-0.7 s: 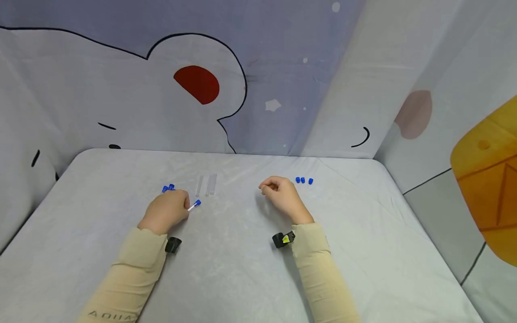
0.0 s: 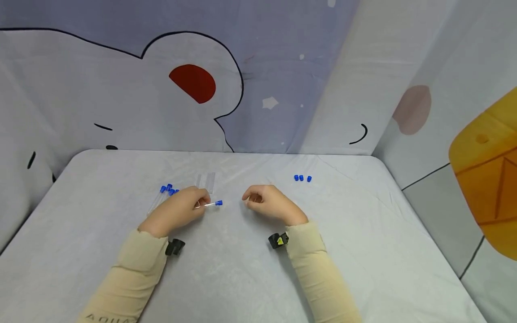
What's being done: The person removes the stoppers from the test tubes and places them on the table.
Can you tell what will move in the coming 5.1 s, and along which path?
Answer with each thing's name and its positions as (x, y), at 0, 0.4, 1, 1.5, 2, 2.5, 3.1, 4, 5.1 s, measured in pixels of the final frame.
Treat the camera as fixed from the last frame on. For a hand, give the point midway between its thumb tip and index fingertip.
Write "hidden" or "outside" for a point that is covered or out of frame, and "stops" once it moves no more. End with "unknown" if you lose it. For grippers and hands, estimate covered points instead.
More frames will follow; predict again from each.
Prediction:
blue stopper: (219, 203) (230, 205) (233, 206) (234, 206) (234, 207) (236, 200) stops
clear test tube: (207, 205) (218, 206) (220, 207) (220, 206) (221, 207) (222, 201) stops
left hand: (204, 205) (215, 206) (218, 207) (215, 207) (216, 205) (217, 202) stops
right hand: (243, 202) (234, 209) (232, 209) (233, 209) (233, 209) (234, 202) stops

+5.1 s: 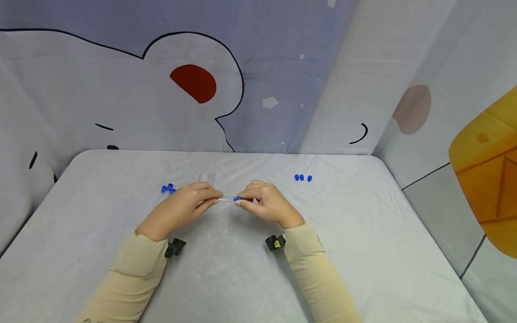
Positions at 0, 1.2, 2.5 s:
right hand: (234, 203) (235, 196) (239, 193)

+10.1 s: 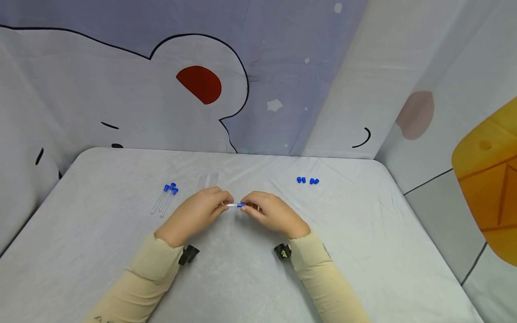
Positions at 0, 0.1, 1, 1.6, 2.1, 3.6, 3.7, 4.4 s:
blue stopper: (241, 205) (242, 205) (243, 204) (245, 203) (244, 204) (245, 202) (246, 202) (279, 183)
clear test tube: (229, 205) (230, 205) (230, 204) (231, 205) (230, 204) (232, 203) (231, 204) (214, 186)
left hand: (228, 205) (226, 204) (223, 205) (223, 205) (223, 205) (223, 204) (222, 203) (207, 189)
right hand: (239, 207) (240, 207) (241, 205) (242, 206) (242, 206) (243, 202) (244, 201) (274, 181)

